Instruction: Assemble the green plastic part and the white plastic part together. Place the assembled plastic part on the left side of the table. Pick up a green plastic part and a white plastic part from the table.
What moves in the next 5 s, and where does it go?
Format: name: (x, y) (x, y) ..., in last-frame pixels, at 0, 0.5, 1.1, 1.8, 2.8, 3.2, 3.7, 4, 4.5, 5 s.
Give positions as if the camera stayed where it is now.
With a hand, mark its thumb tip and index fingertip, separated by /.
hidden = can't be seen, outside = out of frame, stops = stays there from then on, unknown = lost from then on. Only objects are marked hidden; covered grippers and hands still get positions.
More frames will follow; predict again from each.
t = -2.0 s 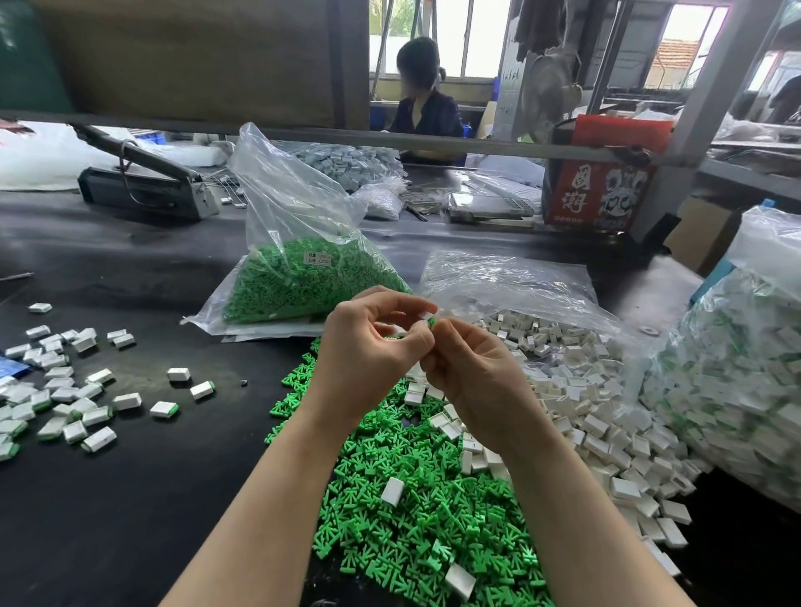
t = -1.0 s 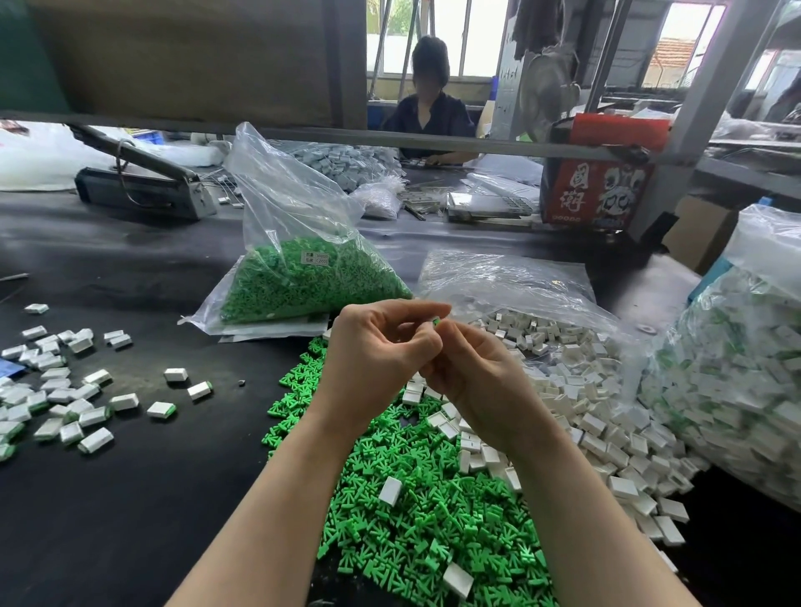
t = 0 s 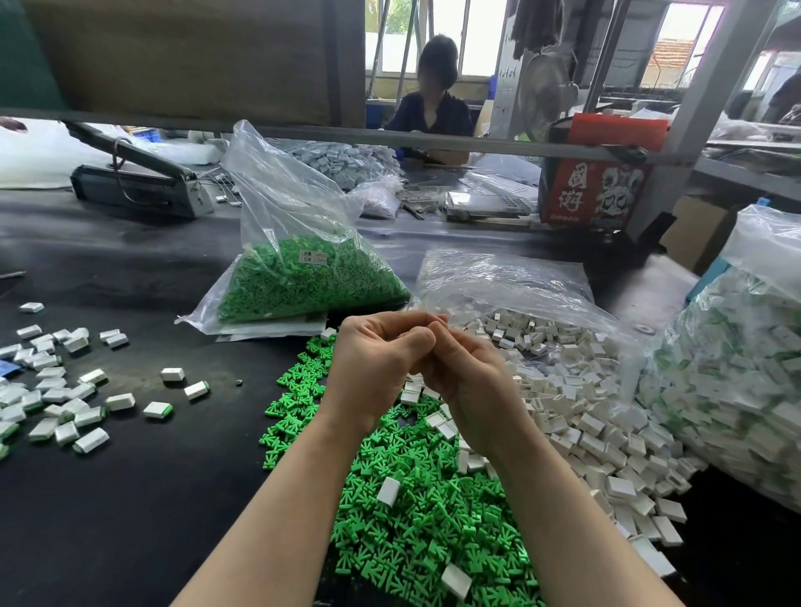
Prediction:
small green plastic clip: hidden hidden (432, 323) (431, 305) (183, 398) (122, 420) stops
white rectangular plastic shell: hidden hidden hidden (429, 316) (188, 393) (130, 411) stops
left hand: (430, 335)/(443, 320) (429, 335)/(442, 322) (430, 326)/(447, 317) (428, 319)/(435, 307) (200, 369)/(205, 360) (402, 377)/(409, 375) (412, 380)/(414, 381) (375, 343)/(379, 352) (395, 350)/(393, 317) (391, 342)/(390, 318)
right hand: (428, 329)/(403, 345) (425, 328)/(402, 344) (438, 313)/(407, 331) (433, 318)/(413, 339) (404, 389)/(404, 392) (410, 382)/(412, 374) (423, 384)/(425, 381) (364, 436)/(375, 408) (376, 418)/(395, 408) (425, 339)/(421, 331)

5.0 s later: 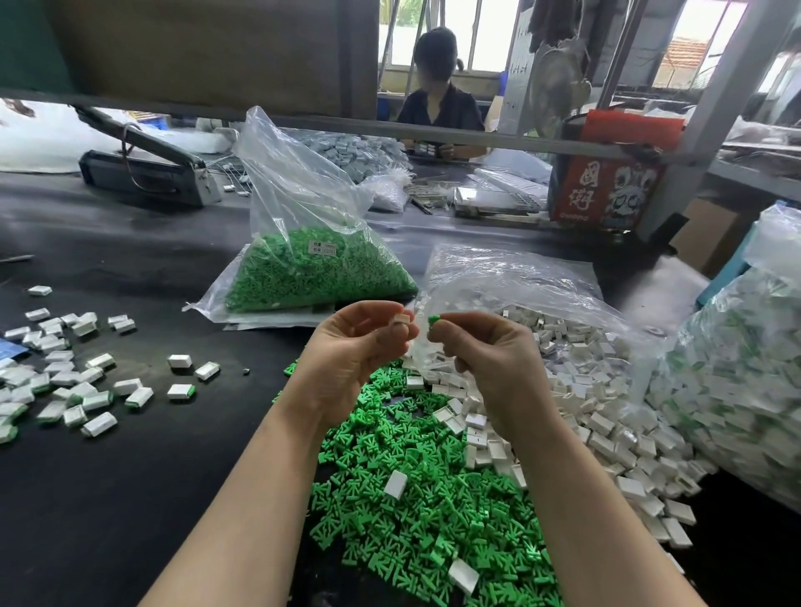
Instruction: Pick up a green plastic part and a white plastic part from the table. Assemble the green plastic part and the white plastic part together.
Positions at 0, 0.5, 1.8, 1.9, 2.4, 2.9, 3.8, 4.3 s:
small green plastic clip: (433, 320) (434, 315) (432, 328) (430, 333) (426, 345) (427, 341) (429, 335) (425, 334)
white rectangular plastic shell: (402, 320) (419, 317) (425, 328) (425, 333) (422, 345) (423, 350) (426, 336) hidden
left hand: (404, 335)/(403, 310) (416, 329)/(418, 306) (427, 336)/(426, 321) (425, 341)/(426, 328) (414, 353)/(420, 335) (415, 359)/(422, 340) (425, 344)/(429, 326) (421, 339)/(423, 321)
right hand: (438, 333)/(434, 324) (443, 325)/(436, 306) (435, 330)/(441, 357) (434, 335)/(443, 360) (428, 349)/(445, 372) (428, 358)/(445, 380) (432, 339)/(444, 366) (429, 339)/(438, 361)

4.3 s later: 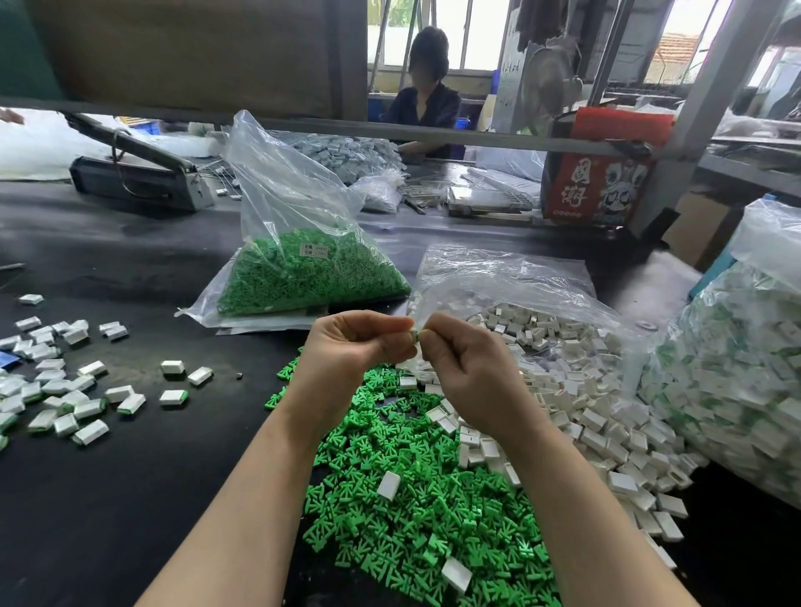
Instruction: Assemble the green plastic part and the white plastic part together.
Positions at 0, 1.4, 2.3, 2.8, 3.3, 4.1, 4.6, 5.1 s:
small green plastic clip: (416, 334) (446, 310) (427, 327) (417, 337) hidden hidden hidden (420, 342)
left hand: (411, 340)/(413, 322) (389, 336)/(393, 324) (415, 332)/(414, 360) (408, 332)/(409, 357) (413, 341)/(411, 365) (418, 341)/(416, 364) (412, 341)/(407, 368) (410, 333)/(422, 363)
right hand: (419, 339)/(428, 361) (449, 319)/(448, 328) (419, 337)/(423, 356) (419, 340)/(421, 363) (415, 350)/(420, 369) (415, 350)/(422, 373) (412, 352)/(418, 374) (423, 344)/(432, 368)

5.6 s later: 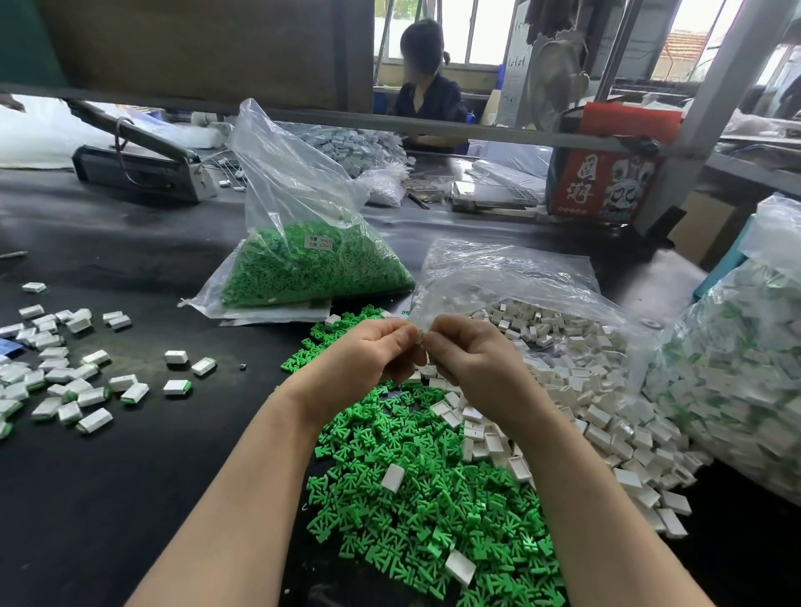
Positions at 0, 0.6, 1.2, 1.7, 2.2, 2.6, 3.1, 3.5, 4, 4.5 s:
left hand: (418, 330)/(423, 358) (422, 338)/(423, 362) (421, 327)/(427, 358) (424, 321)/(436, 345) (431, 316)/(428, 311) stops
right hand: (420, 336)/(424, 360) (422, 346)/(432, 367) (422, 335)/(426, 353) (441, 314)/(425, 304) (447, 305)/(439, 299) (439, 308)/(435, 300) (441, 305)/(438, 296) (438, 310)/(435, 303) (445, 309)/(439, 301) (445, 307)/(441, 299)

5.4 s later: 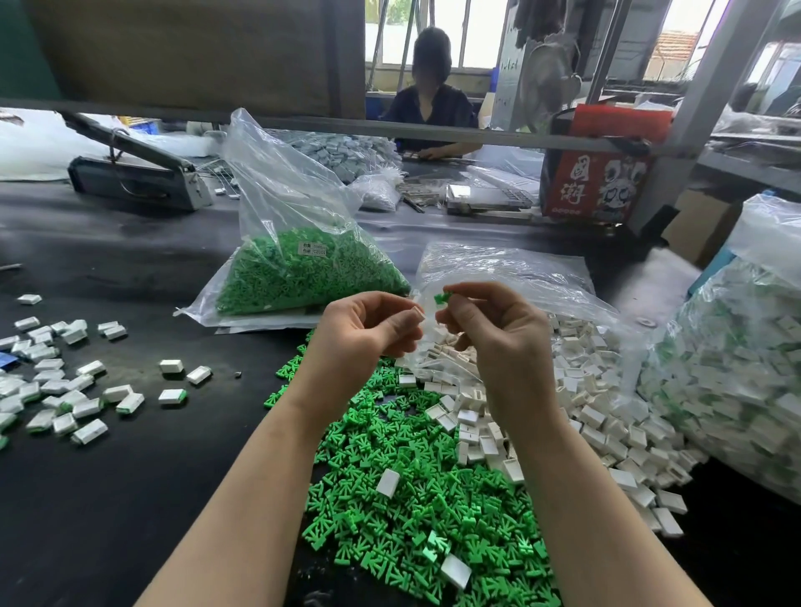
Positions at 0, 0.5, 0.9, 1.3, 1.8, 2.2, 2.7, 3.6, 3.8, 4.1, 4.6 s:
small green plastic clip: (442, 298) (425, 313) (422, 329) (426, 326) (421, 325) (426, 324) (433, 323) (434, 328) (430, 330) (428, 331) (422, 332)
white rectangular plastic shell: (418, 313) (417, 314) (414, 330) (419, 328) (416, 326) hidden hidden hidden hidden hidden hidden
left hand: (418, 317)/(420, 314) (412, 318)/(422, 313) (412, 329)/(419, 324) (417, 329)/(424, 320) (417, 328)/(420, 319) (423, 334)/(431, 325) (431, 330)/(436, 320) (429, 333)/(440, 320) (426, 337)/(434, 321) (424, 338)/(440, 331) (417, 340)/(435, 329)
right hand: (452, 303)/(447, 292) (430, 322)/(429, 307) (425, 337)/(426, 325) (431, 329)/(430, 320) (423, 330)/(425, 323) (427, 334)/(426, 324) (432, 323)/(411, 336) (431, 321)/(408, 325) (429, 325)/(402, 324) (426, 326)/(401, 332) (420, 330)/(392, 335)

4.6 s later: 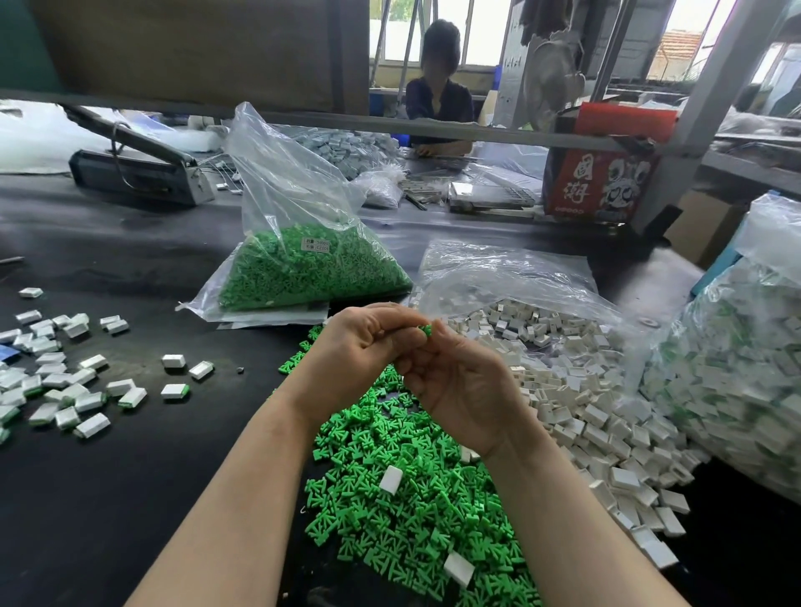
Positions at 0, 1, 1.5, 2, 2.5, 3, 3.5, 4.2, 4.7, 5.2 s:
small green plastic clip: (427, 329) (429, 329) (422, 335) (425, 336) (424, 337) (419, 330) (408, 322) (423, 322) (435, 322) (442, 317)
white rectangular plastic shell: hidden hidden hidden hidden hidden hidden (403, 325) (413, 332) (426, 323) (434, 321)
left hand: (422, 338)/(440, 327) (420, 335)/(435, 330) (418, 342)/(436, 332) (420, 342)/(439, 331) (420, 344)/(439, 333) (414, 336)/(435, 325) (398, 324)/(421, 308) (413, 337)/(419, 330) (432, 330)/(434, 322) (439, 328)/(440, 326)
right hand: (426, 327)/(397, 333) (431, 313)/(395, 337) (422, 326)/(395, 333) (421, 327)/(388, 332) (421, 328)/(390, 336) (418, 320)/(385, 331) (413, 322)/(415, 327) (418, 330)/(420, 326) (443, 308)/(436, 326) (448, 287)/(398, 335)

